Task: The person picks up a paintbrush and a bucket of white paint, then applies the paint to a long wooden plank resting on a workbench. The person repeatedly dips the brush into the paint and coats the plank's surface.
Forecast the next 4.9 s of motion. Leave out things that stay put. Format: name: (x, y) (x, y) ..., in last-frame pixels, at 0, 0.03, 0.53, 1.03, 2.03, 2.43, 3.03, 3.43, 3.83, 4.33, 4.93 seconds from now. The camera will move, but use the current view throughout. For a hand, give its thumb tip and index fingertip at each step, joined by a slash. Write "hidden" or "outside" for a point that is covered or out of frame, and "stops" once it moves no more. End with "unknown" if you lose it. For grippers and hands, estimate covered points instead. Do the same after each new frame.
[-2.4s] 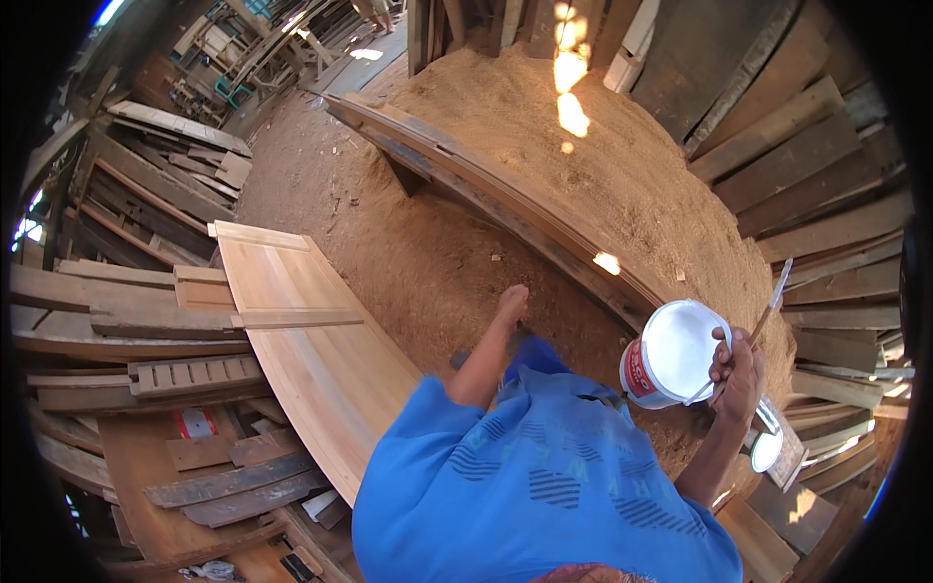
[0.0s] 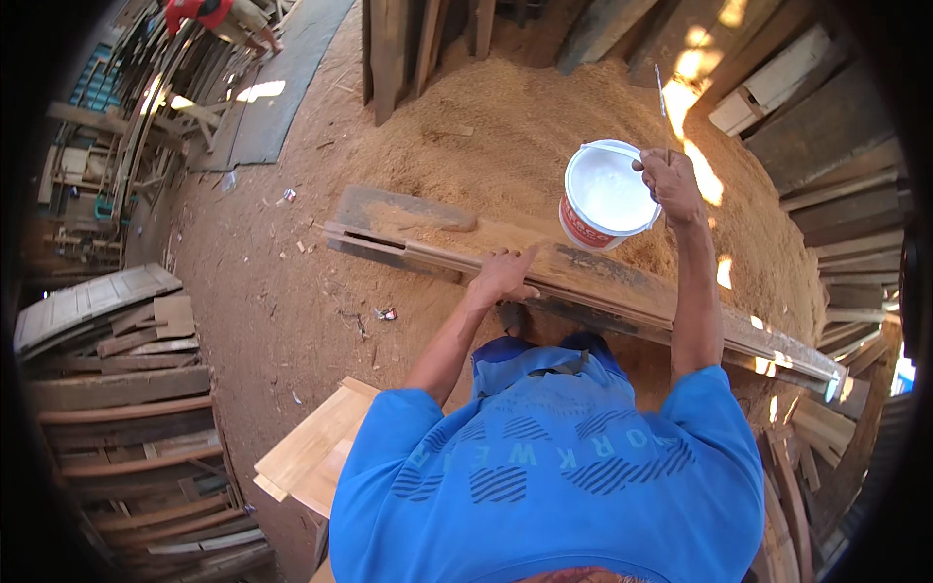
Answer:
white paint bucket with red label: (608, 197) (613, 198) (638, 226) (637, 246) (634, 245) (633, 246) (628, 246) (630, 245) (634, 256) (632, 257) (627, 258)
thin flat paintbrush: (663, 117) (667, 122) (672, 170) (671, 193) (655, 302) (653, 311) (678, 303) (660, 214) (664, 239) (643, 245) (628, 252)
left hand: (533, 296)/(533, 250) (534, 298)/(536, 251) (583, 220)/(573, 200) (582, 229)/(587, 213) (586, 229)/(582, 215) (588, 231)/(585, 216) (575, 228)/(572, 214) (574, 225)/(570, 207) (582, 229)/(585, 217) (582, 238)/(588, 226) (583, 247)/(588, 229)
right hand: (642, 152)/(636, 167) (646, 154)/(640, 169) (652, 212)/(649, 220) (667, 219)/(665, 227) (662, 327)/(668, 312) (665, 331)/(670, 320) (679, 325)/(688, 321) (644, 239)/(640, 245) (661, 267)/(659, 272) (653, 256)/(651, 249) (630, 254)/(635, 258)

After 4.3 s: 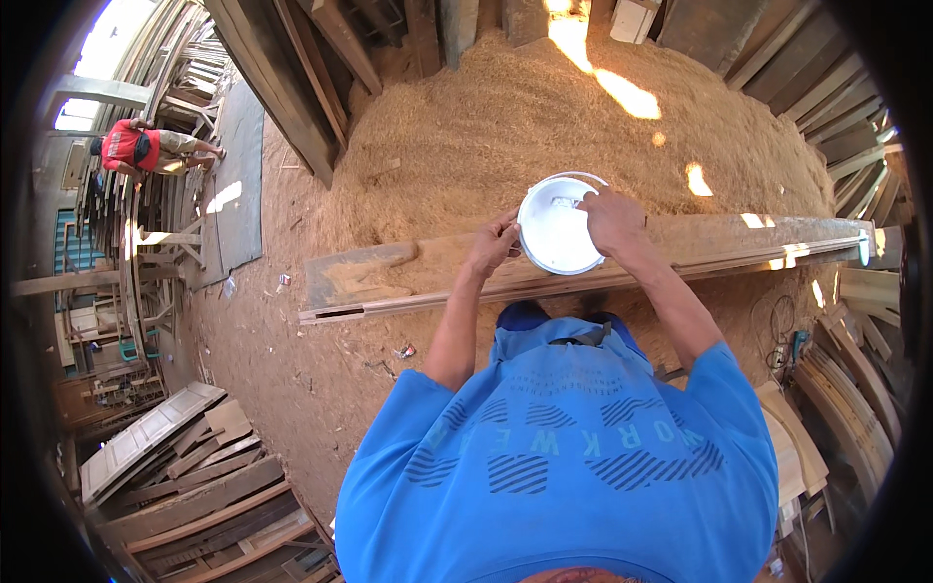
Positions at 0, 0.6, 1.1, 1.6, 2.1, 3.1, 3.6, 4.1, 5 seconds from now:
thin flat paintbrush: (579, 206) (567, 219) (599, 219) (708, 258) (680, 283) (659, 278) (665, 276) (667, 275) (665, 294)
left hand: (519, 226)/(524, 211) (527, 232)/(527, 212) (501, 285)/(492, 243) (501, 300)/(502, 269) (495, 304)/(503, 281) (499, 302)/(507, 282) (505, 300)/(508, 279) (503, 297)/(506, 278) (498, 298)/(500, 276)
right hand: (592, 212)/(590, 205) (567, 221)/(578, 222) (615, 236)/(613, 228) (729, 277)/(727, 271) (697, 287)/(695, 285) (684, 290)/(681, 280) (682, 277)/(681, 269) (687, 287)/(686, 281) (670, 316)/(667, 314)

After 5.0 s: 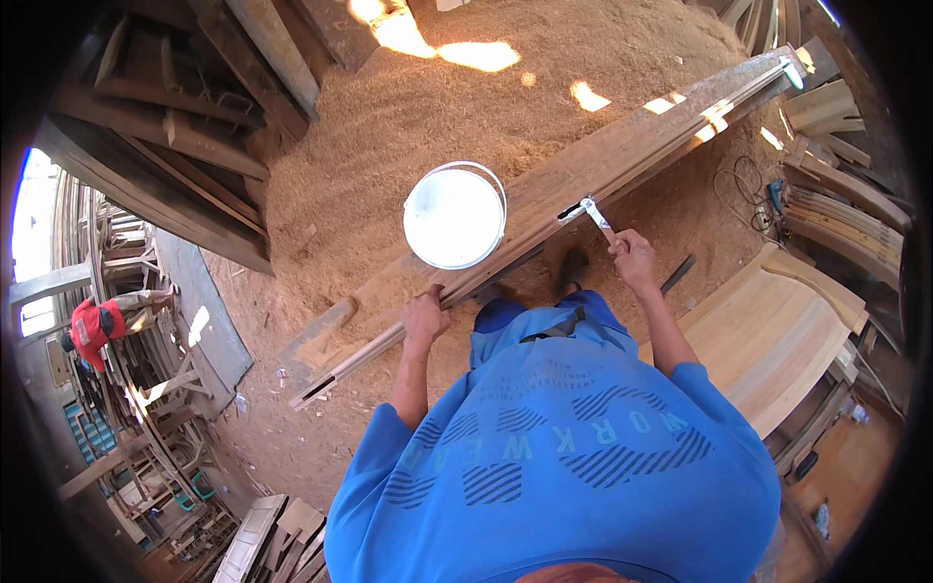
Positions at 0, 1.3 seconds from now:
thin flat paintbrush: (602, 224) (584, 242)

